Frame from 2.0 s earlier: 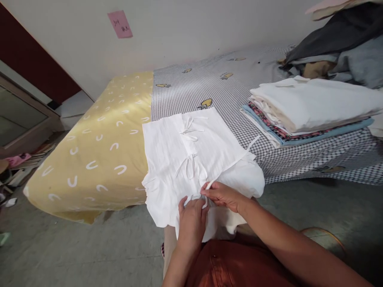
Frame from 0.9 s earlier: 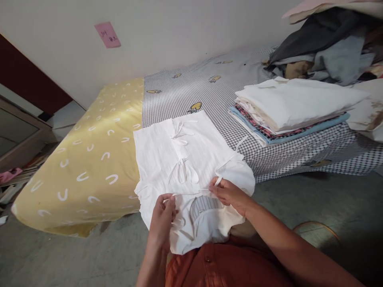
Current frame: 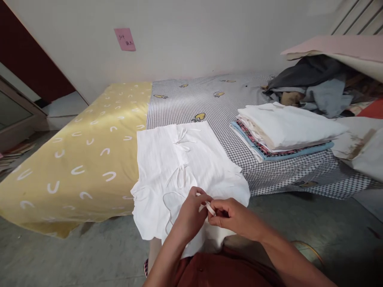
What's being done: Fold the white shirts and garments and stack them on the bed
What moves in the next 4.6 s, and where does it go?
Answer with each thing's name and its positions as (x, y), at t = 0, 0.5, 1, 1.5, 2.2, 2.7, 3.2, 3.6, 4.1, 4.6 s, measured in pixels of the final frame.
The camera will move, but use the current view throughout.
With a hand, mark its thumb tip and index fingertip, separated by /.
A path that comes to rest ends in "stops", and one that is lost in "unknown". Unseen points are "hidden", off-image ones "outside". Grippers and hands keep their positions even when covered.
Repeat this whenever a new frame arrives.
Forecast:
left hand: (205, 206)/(215, 202) (206, 202)/(208, 196) (197, 183)/(196, 195) (177, 186)/(175, 180) (179, 188)/(181, 189) (181, 179)/(180, 172) (193, 180)/(193, 173) (212, 176)/(218, 175) (212, 187)/(211, 192) (195, 204)/(195, 210)
right hand: (208, 219)/(216, 221) (201, 191)/(206, 199) (195, 197)/(192, 198) (203, 189)/(201, 197) (205, 189)/(200, 196) (205, 189)/(199, 194) (201, 190)/(201, 198) (198, 202)/(200, 205) (205, 191)/(204, 202) (206, 187)/(202, 196)

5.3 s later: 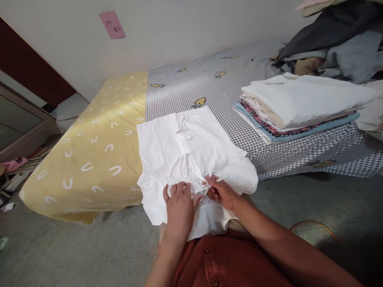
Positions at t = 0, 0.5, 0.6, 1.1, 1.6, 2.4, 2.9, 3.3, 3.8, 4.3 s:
left hand: (201, 193)/(196, 185) (192, 175)/(191, 176) (189, 178)/(188, 180) (186, 199)/(186, 205) (194, 184)/(197, 181) (199, 188)/(196, 177) (202, 184)/(207, 183) (200, 181)/(202, 186) (201, 182)/(202, 188) (199, 190)/(205, 183)
right hand: (206, 177)/(205, 184) (202, 184)/(202, 185) (205, 179)/(204, 181) (210, 174)/(210, 177) (208, 179)/(211, 183) (210, 175)/(207, 178) (208, 176)/(206, 180) (204, 178)/(206, 184) (201, 181)/(204, 179) (202, 179)/(201, 178)

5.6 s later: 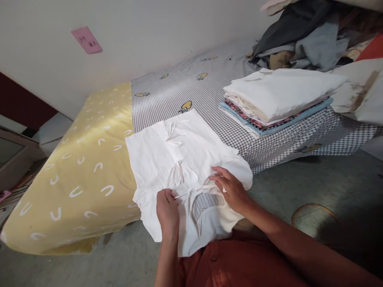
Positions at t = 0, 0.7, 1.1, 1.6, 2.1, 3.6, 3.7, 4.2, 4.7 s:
left hand: (166, 190)/(172, 195) (180, 190)/(184, 200) (169, 184)/(170, 191) (169, 185)/(169, 194) (165, 188)/(165, 198) (219, 228)/(223, 224) (219, 231)/(223, 232) (203, 200)/(196, 180) (184, 180)/(189, 184)
right hand: (218, 181)/(209, 180) (222, 170)/(220, 184) (218, 166)/(221, 179) (220, 162)/(226, 178) (222, 161)/(228, 178) (211, 171)/(213, 175) (211, 173)/(211, 171) (208, 178)/(211, 183) (205, 175)/(199, 173)

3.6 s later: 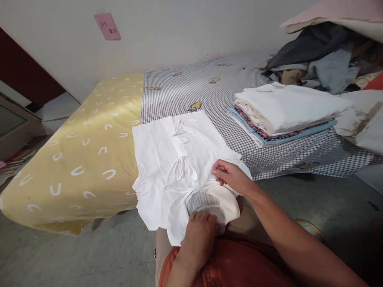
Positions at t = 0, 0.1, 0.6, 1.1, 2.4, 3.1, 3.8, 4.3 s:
left hand: (212, 225)/(216, 222) (211, 228)/(215, 230) (201, 196)/(197, 177) (186, 174)/(190, 179) (190, 171)/(189, 180) (174, 179)/(177, 181) (199, 173)/(202, 168) (191, 190)/(194, 189)
right hand: (213, 170)/(214, 174) (212, 172)/(212, 170) (209, 176)/(211, 181) (206, 173)/(200, 171) (200, 186)/(203, 190) (200, 182)/(197, 185) (204, 176)/(205, 192) (205, 175)/(204, 189)

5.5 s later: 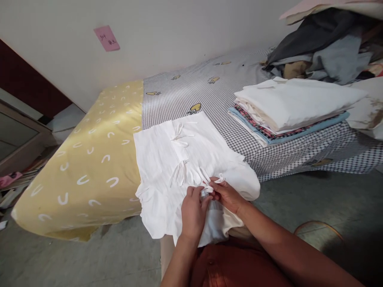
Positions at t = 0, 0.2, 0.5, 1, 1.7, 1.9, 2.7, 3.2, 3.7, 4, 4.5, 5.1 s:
left hand: (207, 196)/(205, 187) (206, 193)/(209, 193) (189, 188)/(190, 195) (186, 191)/(180, 186) (198, 191)/(203, 201) (200, 195)/(207, 202) (200, 192)/(204, 190) (198, 190)/(200, 191) (199, 193)/(202, 193) (200, 191)/(201, 192) (195, 190)/(198, 189) (198, 192)/(202, 195)
right hand: (208, 183)/(207, 185) (208, 182)/(208, 184) (213, 176)/(210, 185) (208, 183)/(206, 189) (208, 181)/(208, 190) (209, 182)/(209, 190) (208, 190)/(207, 192) (203, 188)/(204, 185) (205, 190)/(199, 188) (203, 189)/(200, 189) (201, 191)/(202, 191) (199, 191)/(208, 195)

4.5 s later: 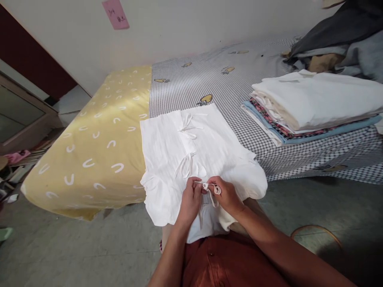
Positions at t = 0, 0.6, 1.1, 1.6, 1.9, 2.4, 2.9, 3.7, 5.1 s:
left hand: (200, 183)/(203, 182) (203, 185)/(207, 189) (195, 180)/(198, 185) (197, 181)/(200, 186) (195, 183)/(199, 188) (193, 182)/(197, 186) (207, 185)/(203, 194) (206, 189)/(204, 190) (191, 177)/(190, 195)
right hand: (206, 185)/(207, 185) (204, 185)/(213, 189) (226, 174)/(230, 185) (211, 184)/(210, 187) (213, 183)/(217, 188) (225, 174)/(224, 180) (222, 174)/(223, 180) (222, 176)/(224, 180) (236, 167)/(231, 169)

